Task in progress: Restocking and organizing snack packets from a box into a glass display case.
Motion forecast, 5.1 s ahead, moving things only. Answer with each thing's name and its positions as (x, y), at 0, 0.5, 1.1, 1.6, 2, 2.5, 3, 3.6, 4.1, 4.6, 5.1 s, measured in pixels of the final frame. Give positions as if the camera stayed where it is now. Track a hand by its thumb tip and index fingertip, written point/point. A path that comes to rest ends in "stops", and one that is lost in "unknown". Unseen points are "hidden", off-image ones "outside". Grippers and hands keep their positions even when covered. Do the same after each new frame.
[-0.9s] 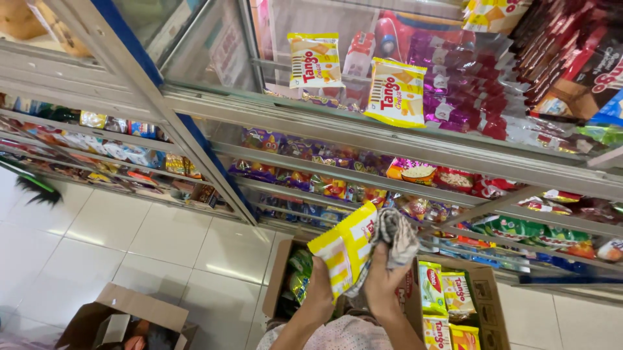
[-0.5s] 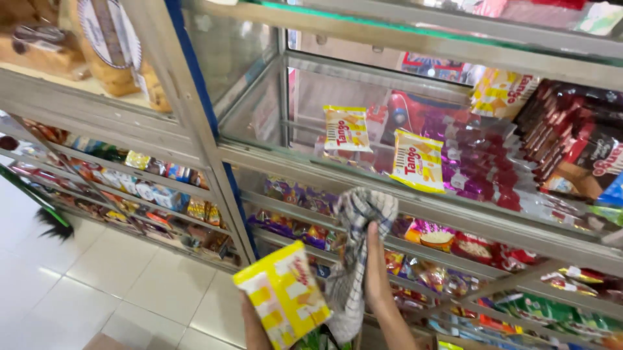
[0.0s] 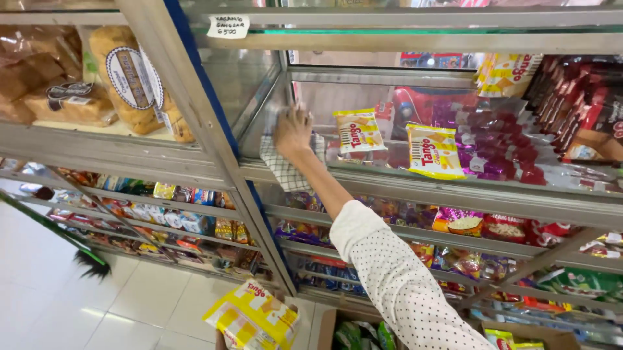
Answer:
checkered cleaning cloth: (287, 156) (275, 148) stops
yellow Tango wafer packet: (252, 317) (285, 255) (486, 162) (516, 72) (501, 84) (521, 77) (521, 77) (521, 77) hidden hidden hidden
yellow Tango wafer packet: (434, 152) (434, 152) (434, 152) (434, 152) (434, 152) (434, 152) (458, 135) (491, 85) (508, 80) (507, 83) (518, 82)
left hand: (216, 316)/(243, 287) (270, 269)/(263, 250) (468, 183)/(454, 161) (489, 78)/(487, 68) (482, 86)/(478, 80) (477, 95)/(454, 91) (450, 166)/(426, 123) (459, 80)/(443, 63) (482, 86)/(479, 77) (477, 92)/(467, 80) (362, 145)/(326, 143)
right hand: (273, 122)/(282, 103) (299, 206)/(282, 181) (486, 195)/(483, 172) (495, 126)/(507, 95) (483, 123)/(497, 88) (488, 108)/(495, 93) (473, 134)/(463, 96) (485, 96)/(488, 85) (493, 102)/(522, 69) (489, 115)/(502, 86) (506, 88)/(527, 64)

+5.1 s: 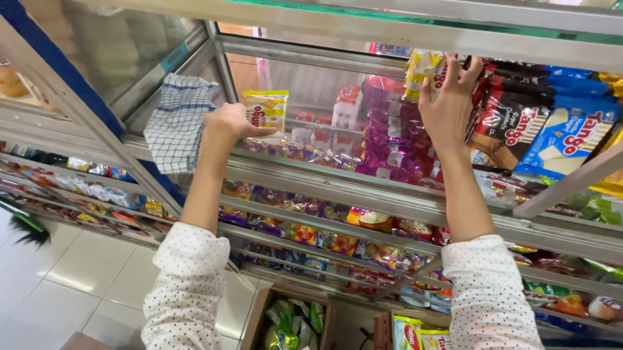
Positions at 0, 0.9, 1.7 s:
yellow Tango wafer packet: (428, 76) (453, 73) hidden
yellow Tango wafer packet: (264, 113) (401, 91) (436, 80)
left hand: (273, 127)/(238, 120) (394, 73)/(408, 64) (409, 103)/(412, 78)
right hand: (428, 81)/(449, 55) (397, 100)/(403, 89) (425, 108)/(458, 71)

